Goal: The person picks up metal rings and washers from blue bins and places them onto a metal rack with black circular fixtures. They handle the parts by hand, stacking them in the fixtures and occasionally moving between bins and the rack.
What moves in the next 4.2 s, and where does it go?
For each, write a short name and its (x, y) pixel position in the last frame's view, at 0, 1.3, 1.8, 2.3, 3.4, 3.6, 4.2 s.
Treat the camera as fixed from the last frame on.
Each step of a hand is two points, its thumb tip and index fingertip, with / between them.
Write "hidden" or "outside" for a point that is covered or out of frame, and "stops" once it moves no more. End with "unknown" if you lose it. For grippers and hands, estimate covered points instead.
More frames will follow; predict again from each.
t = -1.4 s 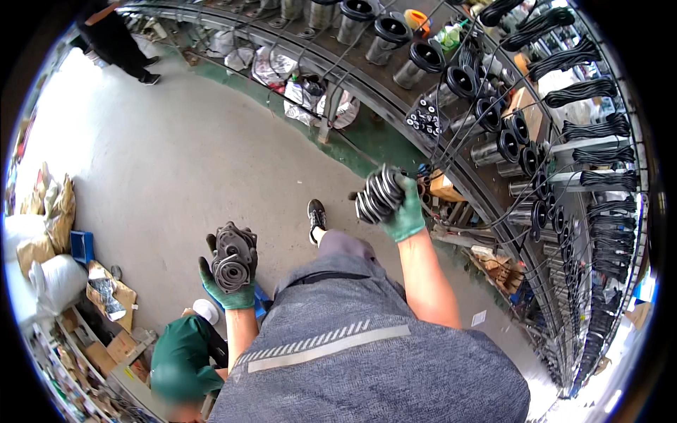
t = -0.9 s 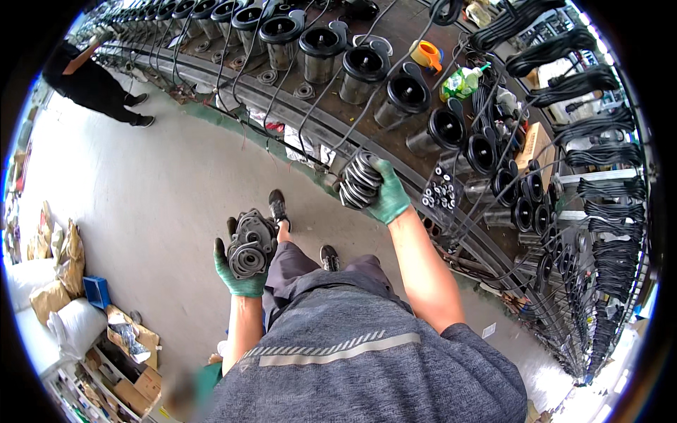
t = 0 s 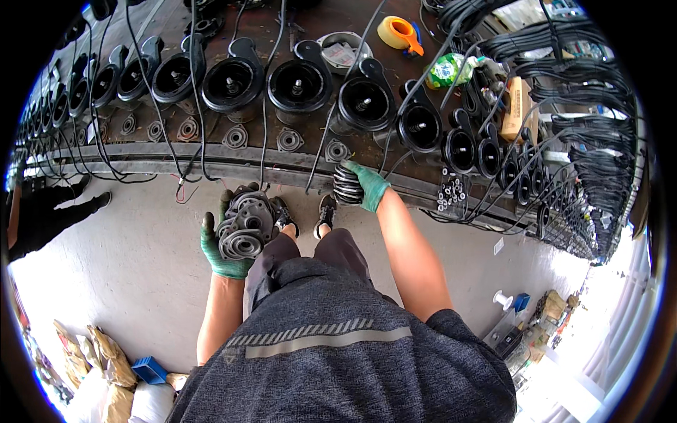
large stack of metal flange plates: (245, 224) (283, 212) (305, 208) (310, 204) (388, 226) (407, 229) (422, 231)
small stack of metal flange plates: (348, 184) (406, 196) (417, 191) (408, 192) (443, 234) stops
left hand: (202, 216)/(226, 188) (240, 195)/(273, 170) (264, 184)/(298, 163) (272, 178)/(304, 159) (363, 211)/(379, 189) (383, 217)/(401, 196) (404, 216)/(417, 196)
right hand: (343, 161)/(342, 174) (405, 180)/(401, 184) (423, 180)/(415, 177) (412, 174)/(408, 175) (445, 225)/(442, 209) (444, 227)/(443, 212) (449, 228)/(448, 216)

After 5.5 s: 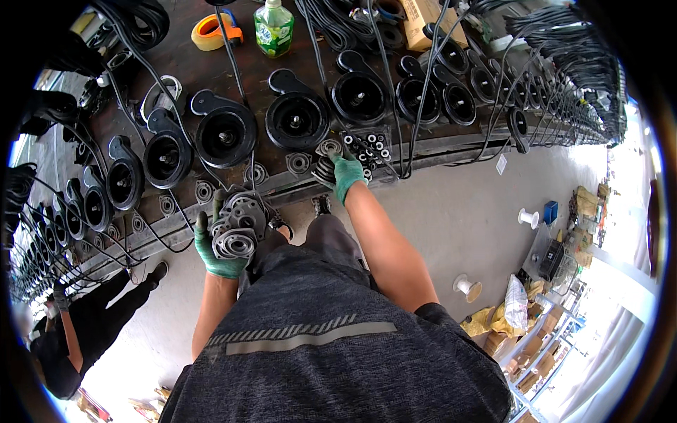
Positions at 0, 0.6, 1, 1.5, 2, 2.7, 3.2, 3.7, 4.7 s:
large stack of metal flange plates: (238, 225) (268, 213) (335, 207) (353, 222) (346, 214) (346, 200) (380, 196) (438, 188) (445, 168)
small stack of metal flange plates: (327, 171) (403, 188) (438, 164) (395, 142) (425, 156) (424, 151) hidden hidden hidden
left hand: (197, 217)/(223, 189) (226, 202)/(250, 174) (291, 212)/(311, 175) (311, 231)/(324, 194) (305, 217)/(320, 183) (307, 187)/(328, 163) (348, 189)/(361, 160) (416, 186)/(422, 159) (426, 163)/(430, 142)
right hand: (328, 155)/(330, 151) (424, 179)/(398, 166) (442, 159)/(427, 144) (392, 154)/(387, 132) (425, 159)/(420, 137) (422, 154)/(427, 140) (439, 126)/(442, 109) (439, 114)/(435, 101) (486, 152)/(484, 143)

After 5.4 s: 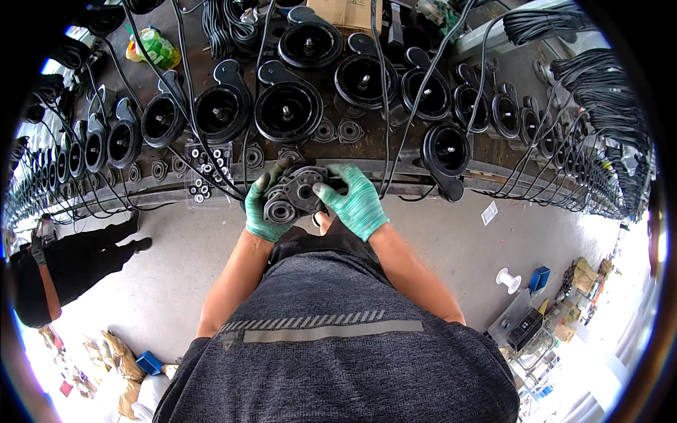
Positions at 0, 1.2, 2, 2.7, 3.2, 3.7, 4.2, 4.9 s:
large stack of metal flange plates: (288, 197) (279, 197) (312, 203) (311, 224) (339, 235) (398, 234) (438, 225) (456, 220)
metal flange plate: (307, 190) (360, 142) (374, 133) (374, 133) (374, 133) (374, 133) hidden hidden
metal flange plate: hidden hidden (333, 191) (401, 178) (401, 175) (401, 175) hidden hidden
metal flange plate: hidden hidden hidden hidden hidden hidden (460, 237) (438, 144)
left hand: (259, 176)/(287, 158) (249, 181)/(273, 162) (302, 174)/(326, 163) (289, 203)/(311, 190) (318, 211)/(345, 197) (386, 214)/(400, 201) (430, 214)/(436, 199) (446, 205)/(455, 190)
right hand: (318, 186)/(328, 169) (375, 147)/(370, 143) (345, 204)/(353, 186) (399, 191)/(404, 185) (371, 249)/(384, 223) (395, 264)/(400, 234) (458, 249)/(452, 219) (464, 222)/(460, 191)

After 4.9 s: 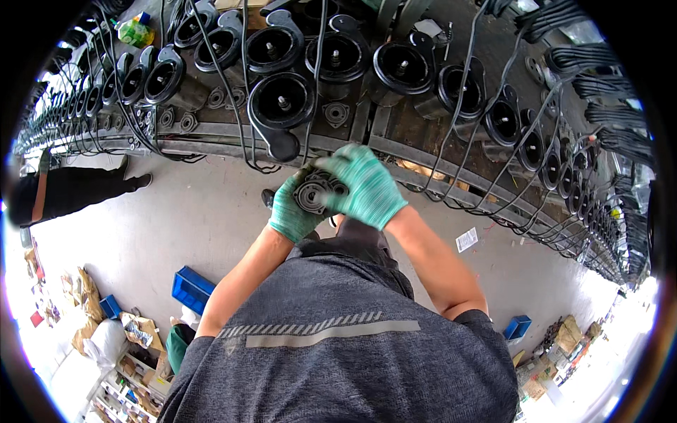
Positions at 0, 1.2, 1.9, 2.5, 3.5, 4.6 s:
large stack of metal flange plates: (315, 194) (352, 172) (354, 167) (409, 175) (496, 201) hidden
metal flange plate: (330, 186) (384, 121) (384, 121) (384, 121) (384, 121) hidden
metal flange plate: hidden (371, 176) (412, 128) (416, 130) (416, 130) hidden
metal flange plate: hidden hidden hidden (456, 177) (486, 161) hidden
left hand: (299, 170)/(324, 159) (341, 152)/(363, 146) (345, 141)/(369, 149) (414, 148)/(426, 154) (503, 202)/(501, 188) (395, 249)/(391, 236)
right hand: (325, 198)/(327, 158) (375, 185)/(379, 168) (419, 137)/(426, 129) (464, 180)/(469, 169) (512, 215)/(516, 206) (487, 234)/(485, 226)

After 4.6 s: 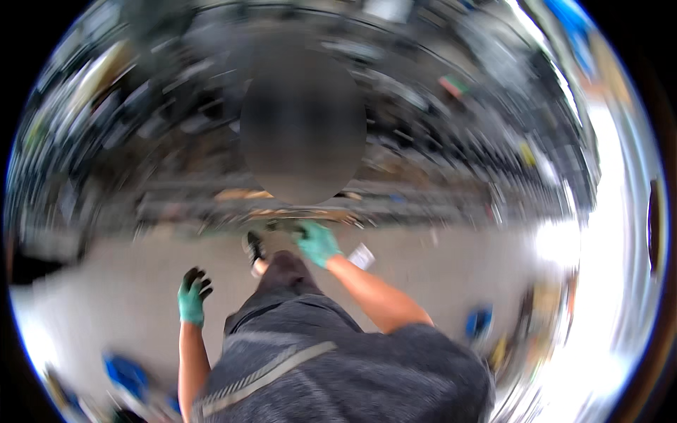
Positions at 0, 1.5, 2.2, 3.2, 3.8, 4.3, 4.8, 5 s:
left hand: (199, 280)/(198, 269) (211, 421)/(209, 418) (185, 410)/(183, 408) (175, 408)/(171, 407) (174, 408)/(172, 407) (176, 406)/(172, 405) (177, 406)/(173, 404) (175, 412)/(172, 412)
right hand: (299, 237)/(297, 229) (178, 375)/(178, 372) (181, 386)/(177, 380) (186, 392)/(174, 384) (184, 393)/(173, 385) (185, 392)/(174, 385) (180, 387)/(176, 385) (170, 395)/(167, 392)

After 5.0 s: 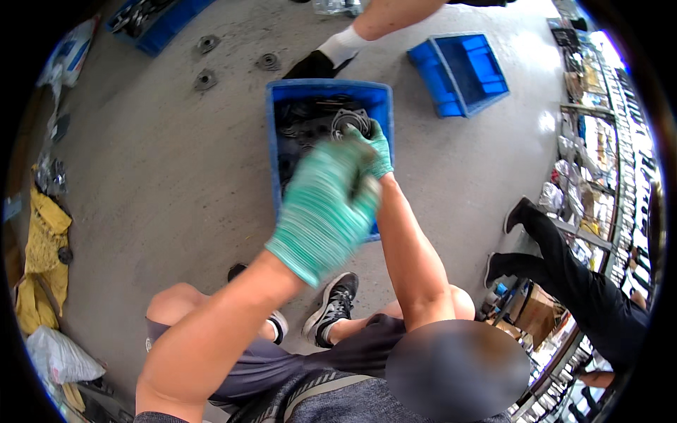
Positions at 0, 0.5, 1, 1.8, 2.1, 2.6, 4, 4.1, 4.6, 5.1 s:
handful of dark metal flange plates: (350, 125) (404, 153) (372, 188) (425, 258) (430, 246) (427, 245) (418, 246) (416, 244) (407, 229) (369, 172)
left hand: (367, 180)/(368, 154) (369, 130)/(398, 132) (352, 134)/(394, 144) (433, 217)/(445, 213) (434, 195)/(448, 195) (432, 200)/(444, 199) (426, 235)/(432, 206) (425, 234)/(432, 205) (412, 187)/(424, 177) (353, 125)/(373, 124)
right hand: (343, 126)/(350, 119) (409, 140)/(438, 121) (363, 217)/(392, 150) (355, 163)/(362, 146) (363, 140)/(370, 120) (367, 141)/(363, 118) (304, 191)/(296, 182) (304, 188)/(301, 175) (285, 168)/(311, 149) (294, 176)/(304, 165)

